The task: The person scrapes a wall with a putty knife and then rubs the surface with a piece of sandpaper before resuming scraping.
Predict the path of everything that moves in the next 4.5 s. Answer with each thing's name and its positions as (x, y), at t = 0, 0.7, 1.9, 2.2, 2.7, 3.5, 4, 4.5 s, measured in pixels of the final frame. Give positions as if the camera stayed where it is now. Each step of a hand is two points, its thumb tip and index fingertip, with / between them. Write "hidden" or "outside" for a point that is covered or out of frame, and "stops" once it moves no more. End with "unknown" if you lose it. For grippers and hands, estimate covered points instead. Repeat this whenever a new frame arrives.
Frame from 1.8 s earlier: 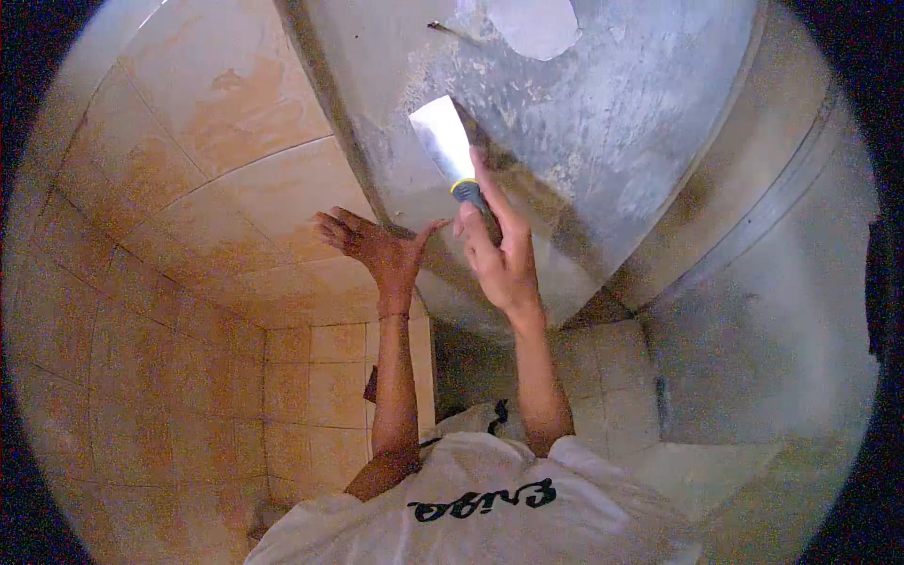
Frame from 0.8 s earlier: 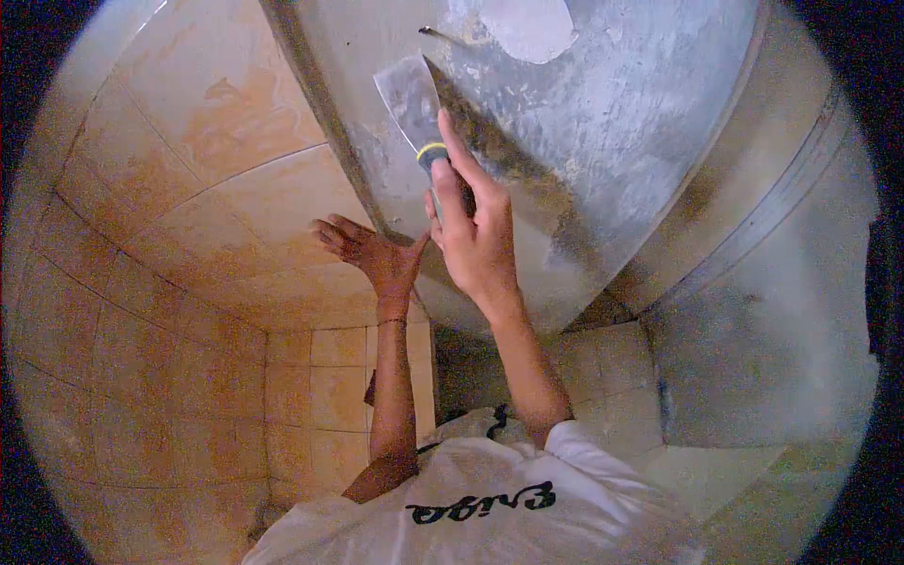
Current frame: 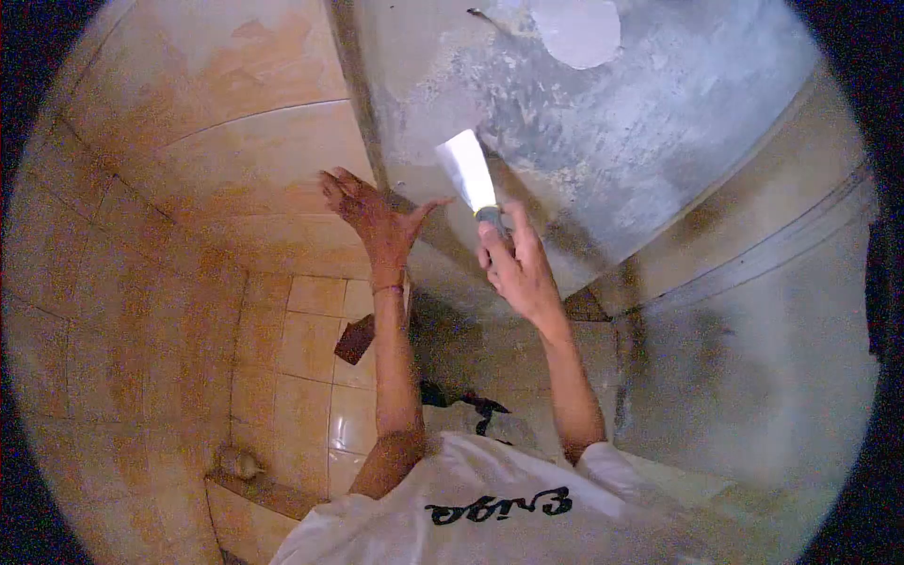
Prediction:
putty knife with gray and yellow handle: (484, 206) (493, 198) (438, 178) (439, 178) (432, 173) (437, 180) (449, 188) (469, 159)
right hand: (480, 228)/(481, 223) (500, 224)/(508, 197) (472, 212)/(437, 171) (468, 211)/(440, 169) (466, 193)/(435, 163) (467, 210)/(435, 170) (469, 211)/(446, 175) (451, 135)/(470, 120)

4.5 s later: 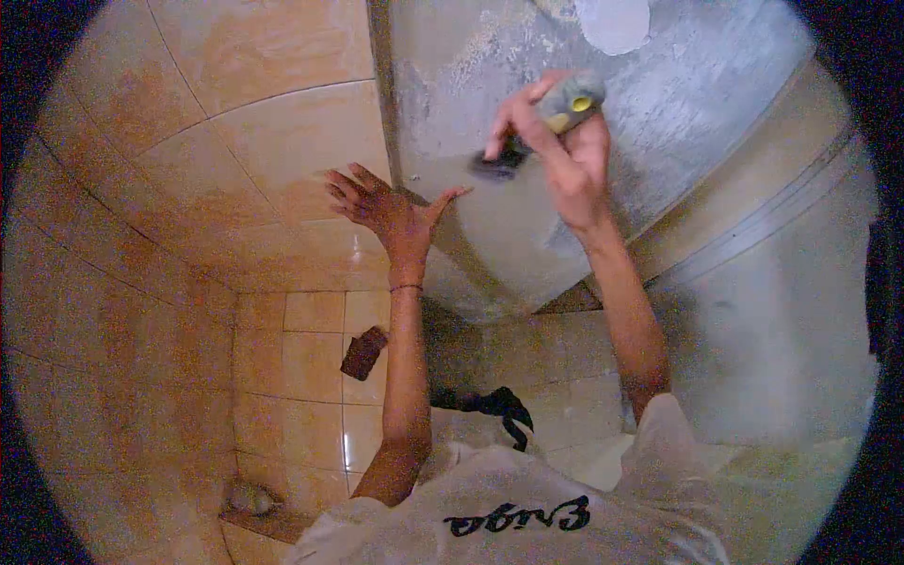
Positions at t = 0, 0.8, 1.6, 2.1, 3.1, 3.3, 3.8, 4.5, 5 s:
putty knife with gray and yellow handle: (534, 134) (465, 120) (506, 154) (511, 171) (507, 175) (481, 169) (465, 184) (476, 189) (479, 185)
right hand: (521, 107)/(529, 95) (397, 93)/(417, 123) (428, 115)/(460, 148) (446, 136)/(462, 149) (436, 134)/(454, 159) (437, 138)/(447, 159) (421, 153)/(436, 171) (430, 158)/(439, 174) (429, 147)/(435, 163)

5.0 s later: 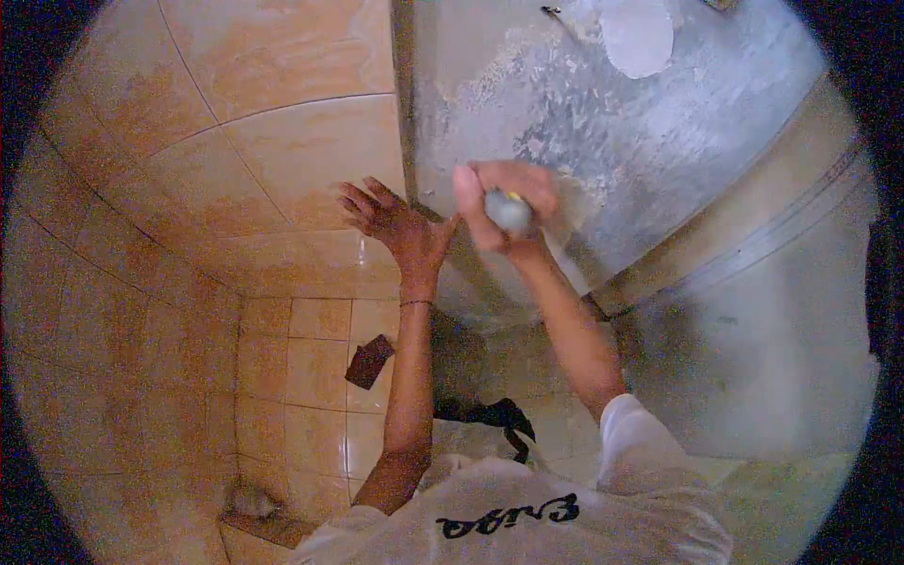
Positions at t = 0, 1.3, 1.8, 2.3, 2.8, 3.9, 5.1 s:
putty knife with gray and yellow handle: (506, 209) (491, 211) (521, 227) (593, 224) (534, 237) (519, 179) (479, 155)
right hand: (457, 169)/(463, 185) (451, 180)/(462, 196) (468, 183)/(481, 202) (657, 214)/(626, 199) (597, 232)/(572, 225) (512, 200)/(541, 153) (473, 175)/(495, 127)

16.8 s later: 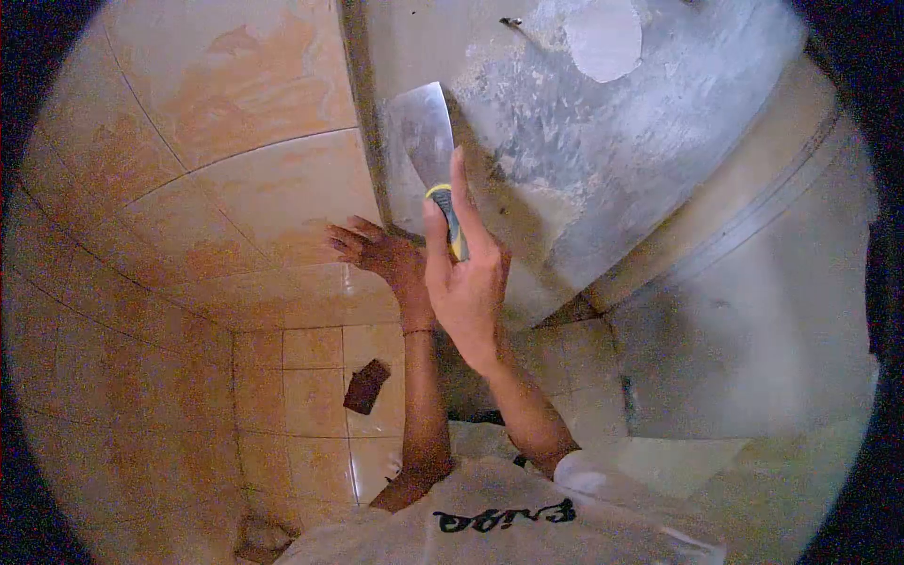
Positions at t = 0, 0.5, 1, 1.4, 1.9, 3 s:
right hand: (432, 210)/(457, 157) (435, 208)/(465, 150) (430, 205)/(462, 148) (436, 211)/(464, 154) (451, 199)/(471, 152) (434, 207)/(455, 153)

